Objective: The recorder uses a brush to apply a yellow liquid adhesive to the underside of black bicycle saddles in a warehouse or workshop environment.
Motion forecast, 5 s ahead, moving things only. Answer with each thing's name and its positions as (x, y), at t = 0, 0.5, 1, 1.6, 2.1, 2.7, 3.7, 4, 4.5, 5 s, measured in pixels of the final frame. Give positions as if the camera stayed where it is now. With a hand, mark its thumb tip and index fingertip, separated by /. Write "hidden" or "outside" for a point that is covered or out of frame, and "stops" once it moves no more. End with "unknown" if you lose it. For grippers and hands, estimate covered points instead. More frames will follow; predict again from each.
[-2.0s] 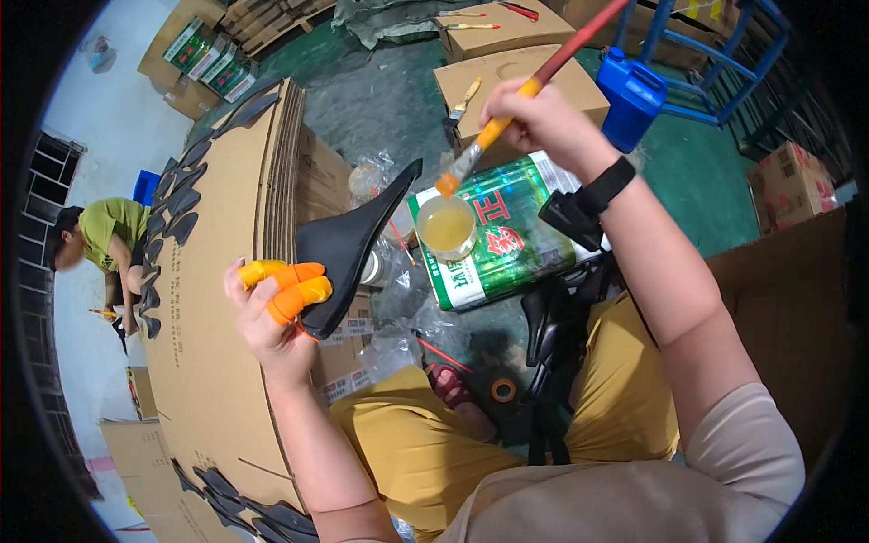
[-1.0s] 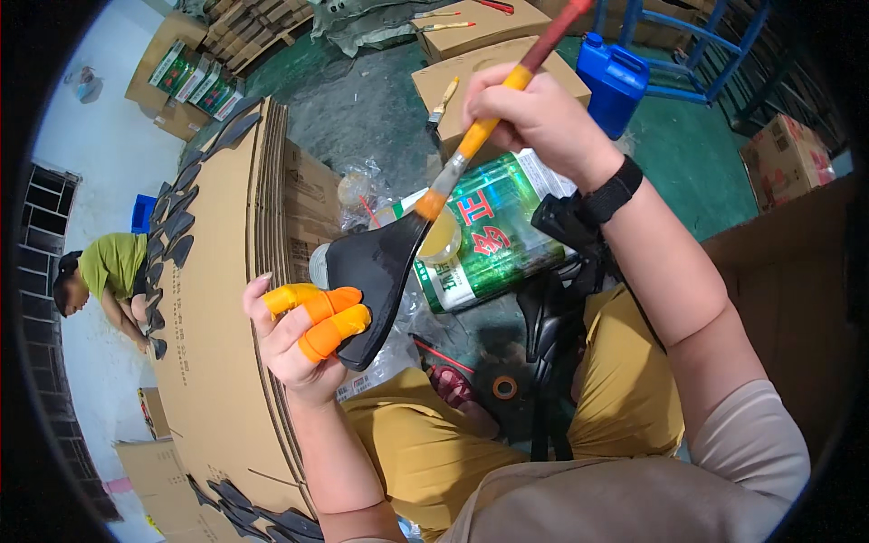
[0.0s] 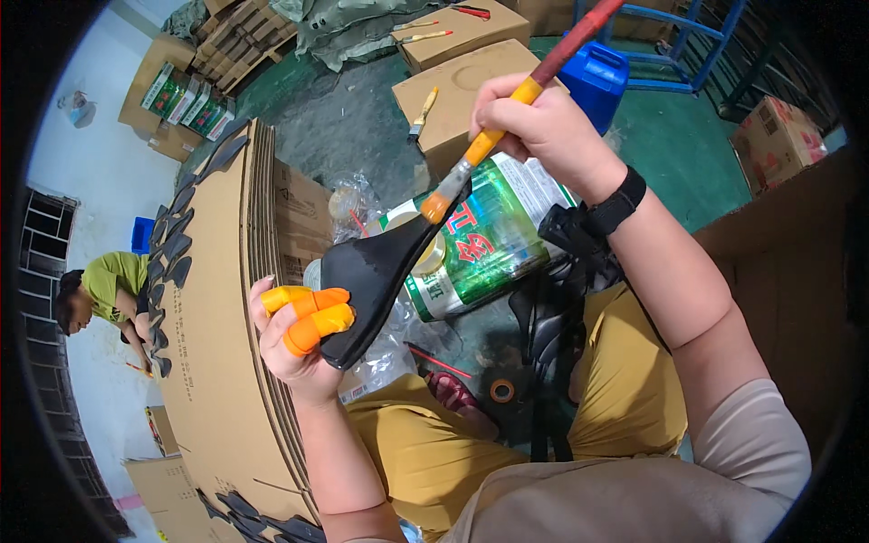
red and yellow handled brush: (524, 94) (647, 67) (550, 158) (593, 106) (579, 175) (551, 206) (545, 196) (574, 116) (424, 173) (415, 189)
black V-shaped saddle pad: (380, 269) (338, 203) (414, 141) (523, 108) (517, 188) (492, 216) (498, 219) (498, 221) (479, 241) (488, 226)
left hand: (356, 316)/(339, 310) (307, 250)/(283, 233) (369, 196)/(358, 178) (480, 200)/(447, 151) (471, 263)/(463, 225) (457, 305)/(464, 268) (481, 278)/(491, 258) (477, 275)/(482, 255) (484, 269)/(480, 250) (475, 347)/(477, 336)
right hand: (480, 117)/(480, 137) (631, 32)/(595, 25) (515, 140)/(532, 132) (551, 118)/(570, 115) (559, 190)/(573, 166) (538, 217)/(549, 191) (541, 201)/(544, 186) (530, 103)/(525, 121) (397, 202)/(404, 198) (398, 224)/(407, 213)

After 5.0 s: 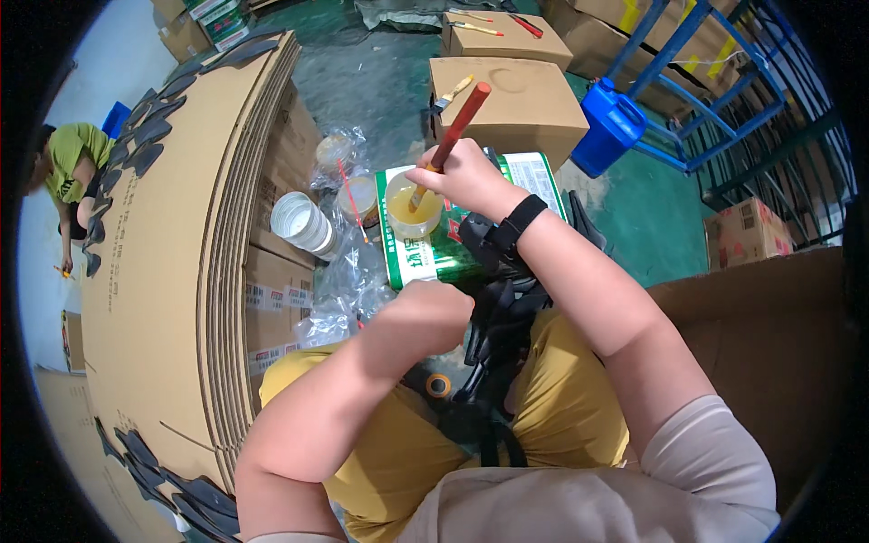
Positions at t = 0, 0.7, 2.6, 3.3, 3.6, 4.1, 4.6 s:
red and yellow handled brush: (443, 151) (486, 144) (548, 220) (546, 216) (550, 240) (558, 207) (563, 225)
left hand: (451, 325)/(454, 315) (368, 276)/(370, 246) (339, 183)/(334, 158) (339, 185)/(337, 159) (341, 185)/(341, 159) stops
right hand: (413, 177)/(423, 171) (458, 146)/(458, 159) (516, 223)/(520, 227) (513, 221)/(516, 225) (522, 251)/(525, 254) (525, 211)/(527, 218) (532, 232)/(535, 238)

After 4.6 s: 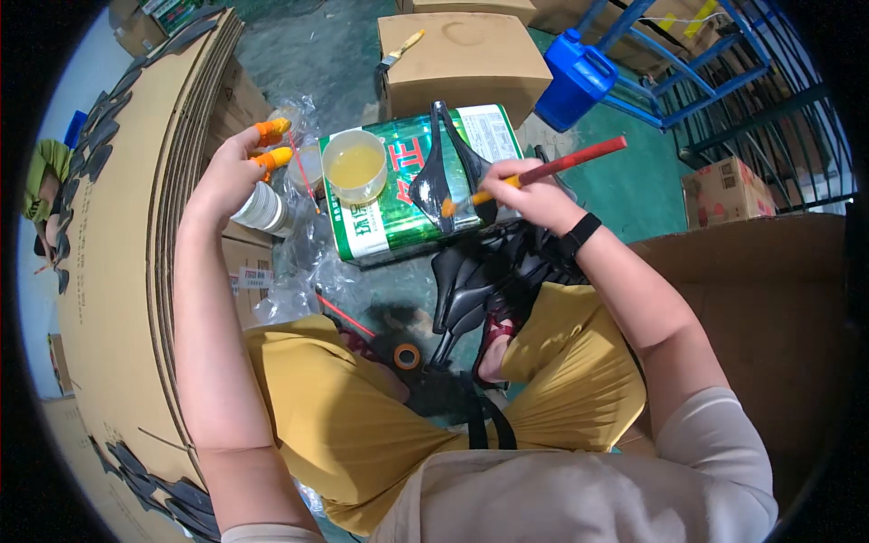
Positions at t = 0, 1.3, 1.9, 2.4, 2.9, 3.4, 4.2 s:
red and yellow handled brush: (523, 179) (563, 181) (551, 160) (545, 149) (571, 175) (576, 203) (568, 207)
right hand: (487, 188)/(492, 195) (530, 182)/(531, 191) (517, 155)/(515, 157) (511, 145)/(511, 148) (541, 176)/(543, 183) (543, 200)/(547, 208) (541, 213)/(540, 216)

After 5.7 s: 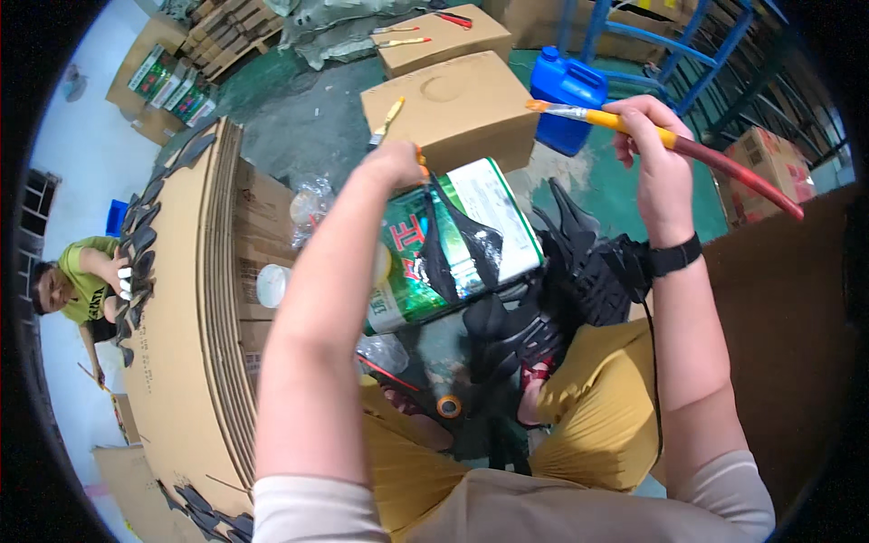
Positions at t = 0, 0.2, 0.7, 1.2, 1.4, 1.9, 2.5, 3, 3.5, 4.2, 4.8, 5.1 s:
red and yellow handled brush: (660, 136) (639, 115) (632, 67) (625, 36) (619, 37) (521, 36) (481, 46) (475, 49) (463, 59) (498, 87) (410, 181) (346, 260)
black V-shaped saddle pad: (454, 238) (455, 241) (477, 233) (261, 226) (124, 298) (150, 444) (169, 463) (173, 462) (172, 468) (85, 436) (112, 307) (118, 350)
left hand: (417, 180)/(411, 162) (439, 180)/(427, 173) (463, 158)/(452, 144) (179, 221)/(187, 213) (128, 369)/(132, 361) (185, 453)/(186, 450) (191, 456)/(192, 456) (189, 460)/(192, 454) (186, 464)/(187, 462) (114, 480)/(113, 472) (100, 343)/(106, 335) (99, 411)/(106, 404)
right hand: (625, 107)/(609, 117) (633, 98)/(613, 97) unknown

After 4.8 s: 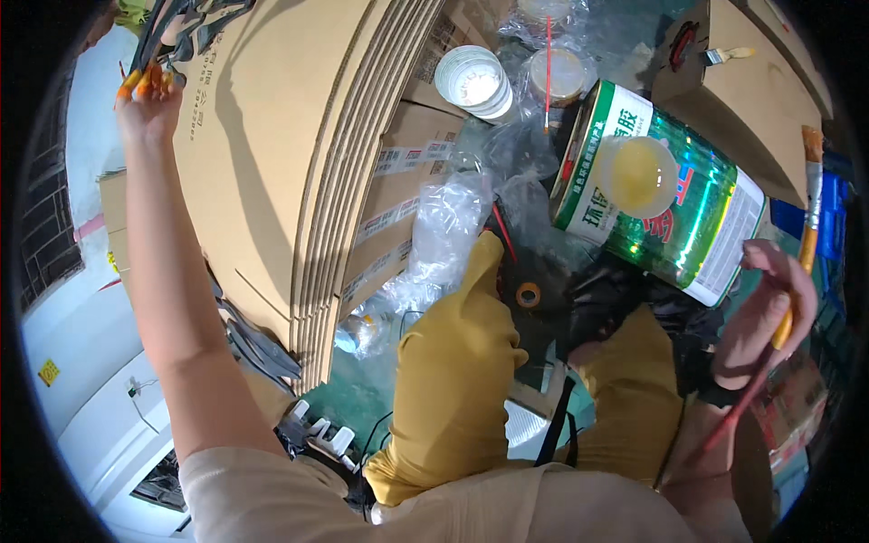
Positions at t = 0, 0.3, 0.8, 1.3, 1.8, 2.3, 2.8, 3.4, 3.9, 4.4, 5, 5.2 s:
red and yellow handled brush: (790, 315) (733, 375) hidden (200, 452) (160, 295) (170, 233) (172, 218) (168, 218) (171, 225) (172, 233) (163, 240) (154, 239)
black V-shaped saddle pad: (174, 27) (141, 87) (99, 267) (127, 263) (151, 239) (166, 229) (168, 227) (180, 225) stops
left hand: (135, 81)/(149, 68) (110, 182)/(122, 168) (96, 324)/(99, 311) (102, 281)/(106, 270) (123, 238)/(127, 228) (137, 224)/(141, 215) (145, 221)/(149, 213) (158, 216)/(152, 213) (157, 217)/(154, 211) (161, 217)/(161, 211) stops
right hand: (781, 307)/(786, 258) (708, 344)/(728, 318) outside (208, 406)/(218, 381) (176, 303)/(176, 283) (180, 252)/(176, 234) (182, 230)/(176, 215) (178, 238)/(172, 219) (183, 244)/(175, 223) (179, 252)/(176, 241) (153, 265)/(167, 254) (143, 256)/(162, 246)

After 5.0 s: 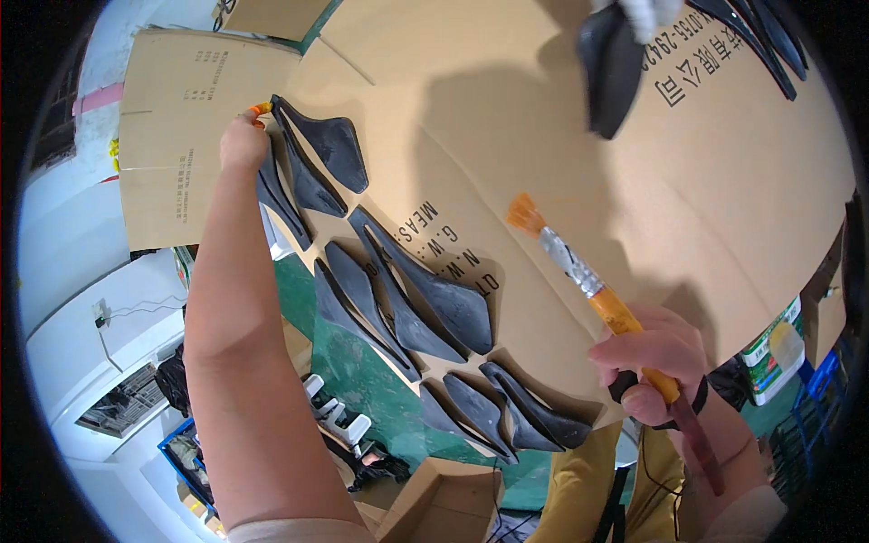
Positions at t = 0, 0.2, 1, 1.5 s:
red and yellow handled brush: (638, 339) (611, 329) (358, 160) (361, 166)
black V-shaped saddle pad: (319, 155) (319, 156) (315, 151) (295, 155)
left hand: (251, 129)/(255, 110) (251, 131)/(255, 113) (258, 128)/(262, 110) (199, 169)/(185, 150)
right hand: (625, 408)/(596, 356) (611, 391)/(569, 326) (340, 163)/(353, 161) (347, 165)/(361, 167)

